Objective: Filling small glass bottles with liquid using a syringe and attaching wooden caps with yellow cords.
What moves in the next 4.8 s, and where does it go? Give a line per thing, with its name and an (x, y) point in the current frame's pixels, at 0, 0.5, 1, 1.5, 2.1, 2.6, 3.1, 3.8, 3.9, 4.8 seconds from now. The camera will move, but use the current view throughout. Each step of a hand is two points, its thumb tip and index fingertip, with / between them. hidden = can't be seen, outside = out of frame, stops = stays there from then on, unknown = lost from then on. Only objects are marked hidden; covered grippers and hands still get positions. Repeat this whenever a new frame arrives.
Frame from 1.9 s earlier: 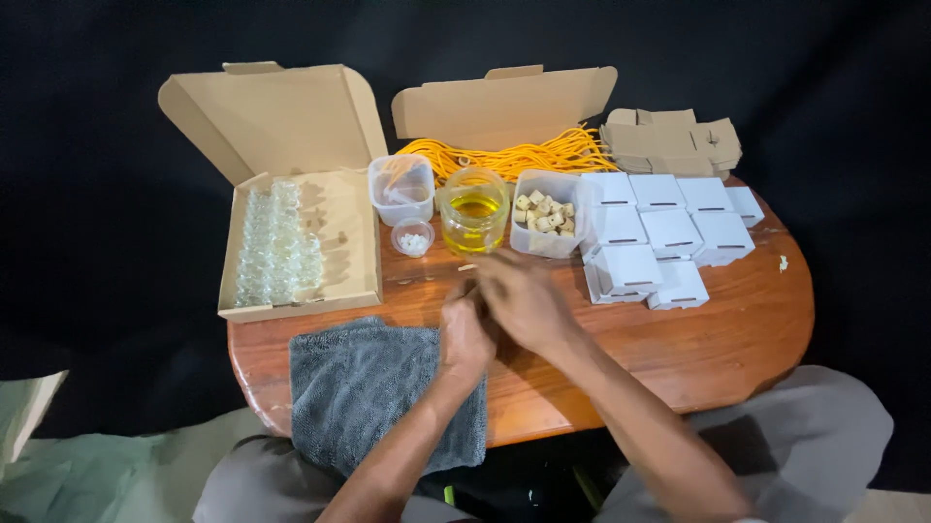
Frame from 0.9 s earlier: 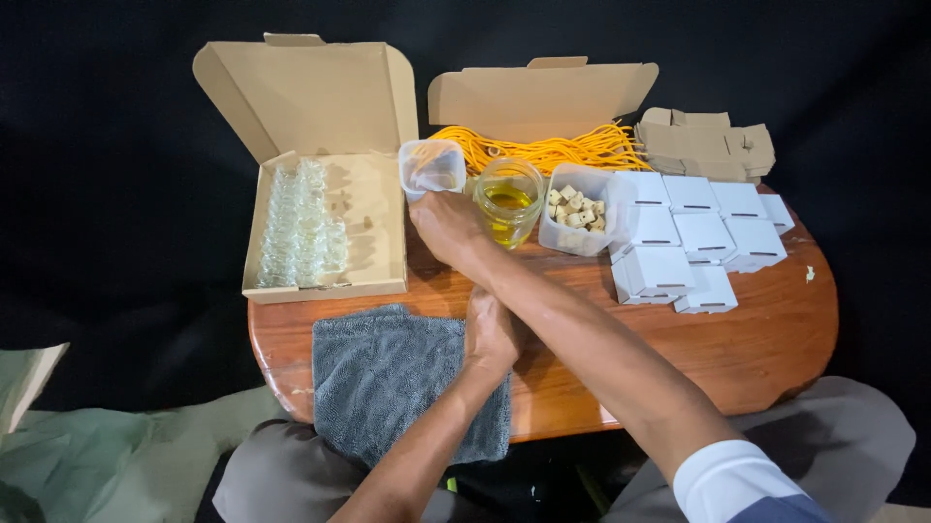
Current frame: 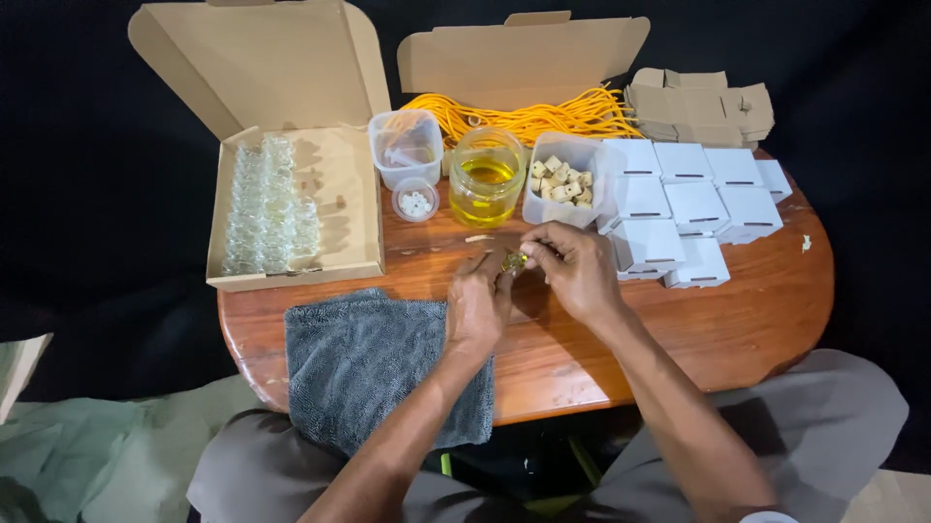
small glass bottle of yellow liquid: (514, 263) (512, 267) (515, 271) (517, 272) (507, 287) hidden hidden hidden hidden hidden
small white plastic plug: (528, 259) (520, 261) (519, 263) (518, 266) (501, 276) hidden hidden hidden hidden hidden
left hand: (511, 271)/(509, 255) (513, 275)/(514, 254) (505, 279)/(510, 257) (518, 279)/(517, 258) (449, 305)/(449, 308) (460, 291)/(461, 311) (424, 266)/(444, 297) (454, 266)/(486, 292) (456, 269)/(486, 282) (422, 274)/(472, 252)
right hand: (529, 245)/(523, 240) (520, 256)/(523, 249) (518, 261)/(513, 256) (517, 276)/(515, 263) (507, 296)/(504, 289) (465, 334)/(467, 335) (452, 353)/(460, 328) (461, 316)/(458, 320) (457, 321)/(458, 322) (466, 368)/(472, 364)

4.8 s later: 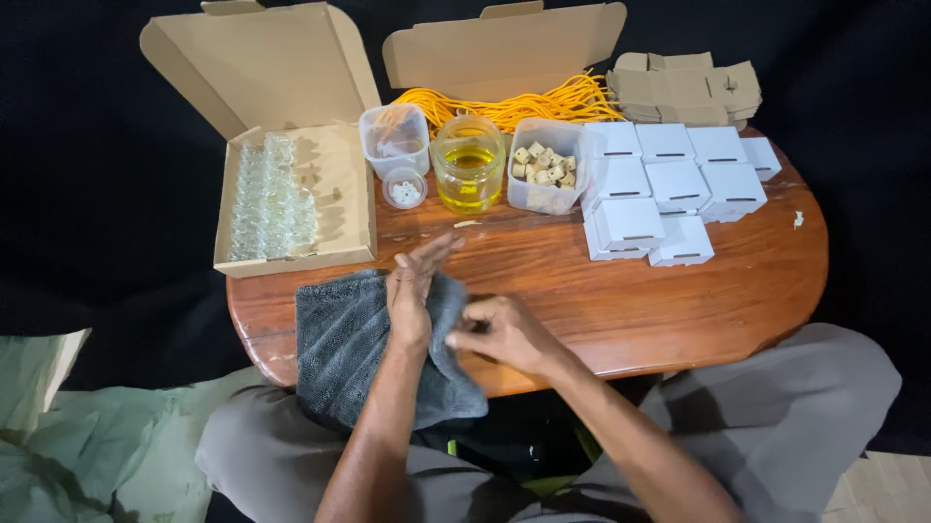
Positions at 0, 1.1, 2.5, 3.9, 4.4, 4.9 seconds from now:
small glass bottle of yellow liquid: hidden (511, 256) (501, 228) (498, 240) stops
small white plastic plug: hidden (515, 252) (499, 232) (500, 241) stops
left hand: (402, 251)/(453, 232) (509, 268)/(511, 242) (502, 236)/(495, 219) (491, 252)/(494, 224) (491, 255)/(493, 228) (495, 248)/(495, 225)
right hand: (450, 342)/(457, 339) (520, 254)/(511, 240) (530, 234)/(520, 225) (524, 237)/(516, 233) (563, 168)/(543, 135) (558, 156)/(534, 131)

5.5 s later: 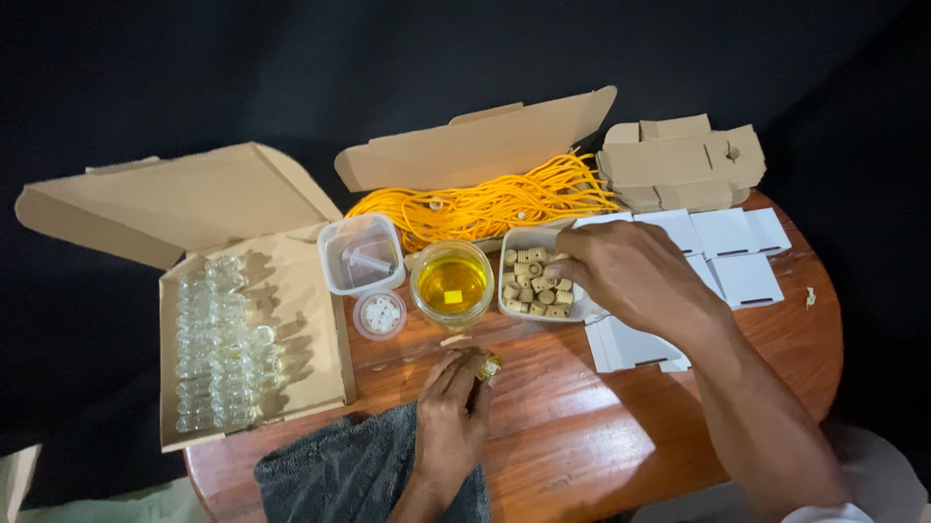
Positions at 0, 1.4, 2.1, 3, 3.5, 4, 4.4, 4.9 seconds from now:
small glass bottle of yellow liquid: (489, 366) (487, 362) (482, 362) (483, 356) (482, 354) (484, 356) (481, 354) (469, 348)
small white plastic plug: (492, 369) (481, 352) (485, 366) (484, 357) (484, 356) (485, 357) (482, 355) (469, 347)
wooden cap: hidden (560, 257) (546, 258) (542, 257) (542, 257) (540, 261) (541, 258) (505, 317)
left hand: (487, 376)/(489, 355) (484, 376)/(475, 348) (481, 373)/(481, 349) (482, 370)/(480, 343) (484, 371)/(482, 344) (483, 370)/(482, 344) (478, 371)/(482, 342) (480, 400)/(446, 368)
right hand: (553, 268)/(571, 268) (564, 256)/(555, 243) (554, 258)/(537, 246) (553, 262)/(535, 244) (558, 256)/(532, 247) (551, 258)/(533, 246) (546, 258)/(537, 253) (505, 331)/(497, 328)

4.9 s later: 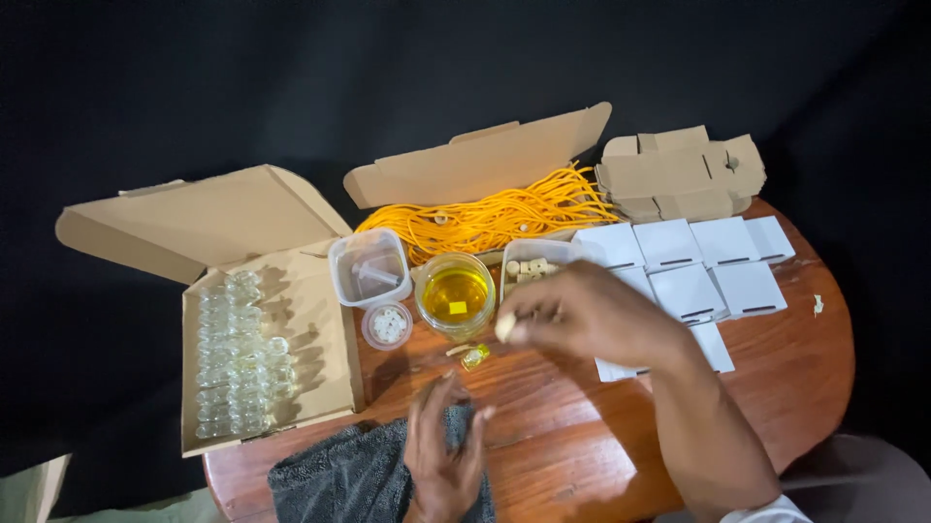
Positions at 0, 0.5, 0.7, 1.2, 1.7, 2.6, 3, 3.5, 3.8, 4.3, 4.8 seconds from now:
wooden cap: (506, 327) (441, 394) (448, 383) (445, 384) (449, 381) (468, 394) (483, 395) (517, 442) (522, 431) (528, 438) (537, 446)
yellow cord: hidden hidden hidden hidden (435, 225) (611, 450) (591, 424) (589, 461) (599, 484) (607, 514) (660, 450)
left hand: (485, 408)/(451, 377) (443, 404)/(435, 383) (452, 394)/(445, 371) (451, 394)/(443, 366) (450, 389)/(450, 364) (470, 400)/(472, 372) (489, 404)/(487, 374) (520, 453)/(519, 425) (527, 443)/(522, 418) (539, 455)/(531, 429) (547, 461)/(543, 431)
right hand: (506, 340)/(499, 337) (445, 351)/(458, 373) (461, 219)/(430, 218) (428, 221)/(397, 223) (491, 228)/(495, 227) (588, 487)/(583, 481) (577, 422)/(577, 423) (565, 376)/(545, 359) (582, 419)/(578, 425) (573, 460)/(565, 450) (568, 464)/(564, 456)

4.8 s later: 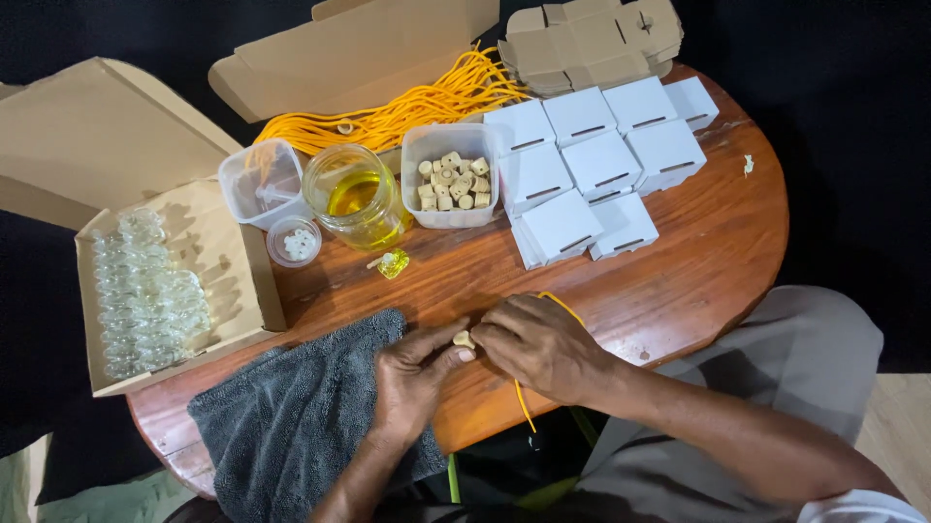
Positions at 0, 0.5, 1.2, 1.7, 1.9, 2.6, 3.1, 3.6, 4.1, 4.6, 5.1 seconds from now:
yellow cord: (570, 312) (581, 318) (586, 326) (522, 386) (523, 383) (524, 386) (524, 386) (524, 386) (597, 333) stops
left hand: (474, 352)/(467, 324) (458, 341)/(468, 330) (472, 346)/(466, 323) stops
right hand: (478, 341)/(476, 334) (477, 342)/(470, 328) (491, 340)/(470, 326) (488, 336)/(468, 326) (485, 336)/(476, 325) (490, 341)/(482, 332) (486, 341)/(476, 330) (491, 339)/(480, 327) (490, 342)/(496, 349) (489, 354)/(481, 337) (489, 350)/(470, 329)

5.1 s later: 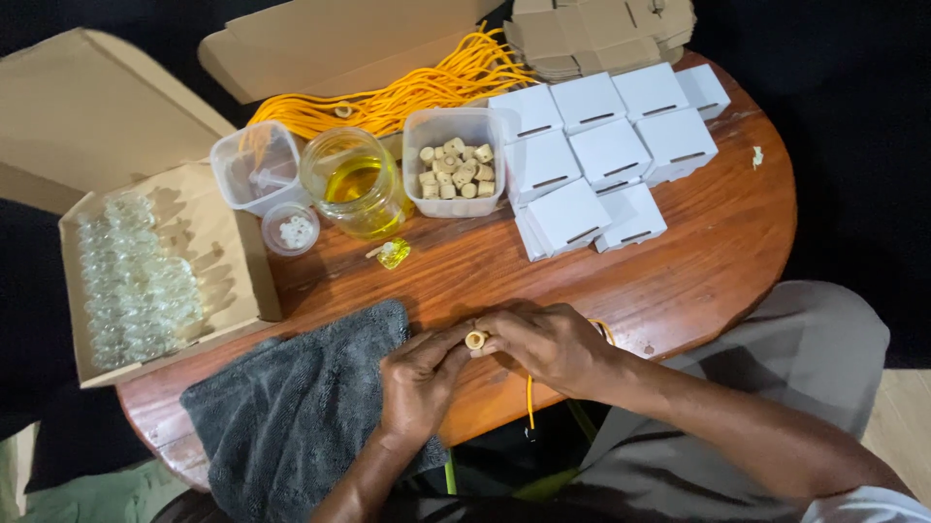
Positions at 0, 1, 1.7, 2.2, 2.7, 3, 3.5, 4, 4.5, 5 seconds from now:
wooden cap: (474, 340) (479, 335) (480, 323) (477, 325) (482, 328) (485, 318) (497, 298) (491, 300) (474, 309) (477, 306)
yellow cord: (602, 331) (530, 378) (534, 357) (524, 366) (526, 368) (523, 358) (452, 302) (441, 316) (451, 323) (492, 299)
left hand: (472, 343)/(476, 329) (478, 344)/(476, 325) (475, 336)/(474, 317) (463, 335)/(468, 327) (462, 343)/(462, 343) (447, 338)/(448, 337) (264, 322)/(254, 314) (221, 339)/(214, 341) (422, 330)/(414, 317) (480, 312)/(478, 302)
right hand: (491, 344)/(473, 323) (487, 330)/(485, 327) (489, 322)/(491, 315) (483, 326)/(485, 323) (485, 330)/(490, 320) (484, 322)/(486, 306) (503, 300)/(502, 288) (496, 302)/(497, 292) (485, 299)/(477, 282) (517, 304)/(514, 295)

